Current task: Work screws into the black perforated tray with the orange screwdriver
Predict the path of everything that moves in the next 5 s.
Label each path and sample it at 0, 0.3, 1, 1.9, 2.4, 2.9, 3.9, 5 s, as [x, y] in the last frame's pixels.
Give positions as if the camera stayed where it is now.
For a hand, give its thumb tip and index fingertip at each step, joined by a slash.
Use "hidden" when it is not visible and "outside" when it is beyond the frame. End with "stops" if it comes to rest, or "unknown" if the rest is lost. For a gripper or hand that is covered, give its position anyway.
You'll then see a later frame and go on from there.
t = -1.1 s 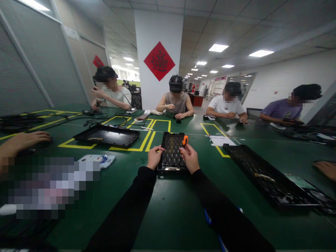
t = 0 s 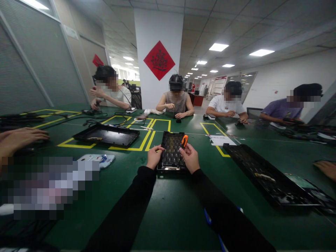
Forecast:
orange screwdriver: [184, 143] [183, 143] [183, 143] [186, 143] [156, 132] [154, 149] [154, 152] [154, 152]
black perforated tray: [173, 152] [173, 152] [173, 152] [174, 152] [174, 152] [174, 152] [205, 138] [251, 147]
black perforated tray: [262, 173] [262, 173] [262, 173] [262, 173] [262, 173] [262, 173] hidden [205, 163]
small tan circuit board: [171, 168] [171, 168] [171, 168] [171, 168] [171, 168] [171, 168] hidden [272, 169]
small tan circuit board: [265, 177] [265, 177] [265, 177] [265, 177] [265, 177] [265, 177] hidden [204, 166]
left hand: [162, 151]/[164, 150] [161, 151]/[164, 150] [162, 149]/[164, 149] [179, 159]/[179, 159] [157, 143]/[159, 147] [154, 153]/[152, 156] [202, 167]/[198, 166] [192, 167]/[192, 156]
right hand: [181, 149]/[182, 143] [181, 149]/[182, 143] [181, 149]/[181, 143] [183, 148]/[186, 144] [187, 143]/[187, 142] [192, 134]/[189, 137] [221, 139]/[221, 140] [273, 152]/[272, 155]

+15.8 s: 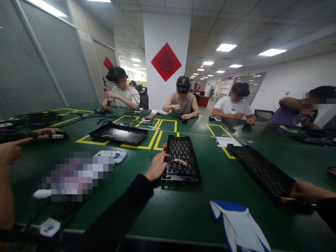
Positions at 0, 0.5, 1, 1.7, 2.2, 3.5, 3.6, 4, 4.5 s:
small tan circuit board: [288, 200] [289, 199] [285, 193] [271, 181] stops
small tan circuit board: [181, 162] [181, 162] [181, 162] [181, 162] [181, 162] [176, 170] stops
left hand: [165, 163]/[169, 157] [165, 163]/[169, 157] [165, 163]/[170, 157] [165, 159]/[167, 154] [167, 152]/[164, 147] [168, 152]/[170, 144] stops
right hand: [294, 197]/[297, 201] [286, 186]/[282, 183] [287, 183]/[292, 186] [267, 190]/[263, 181] [199, 160]/[197, 161] [179, 169]/[177, 168] stops

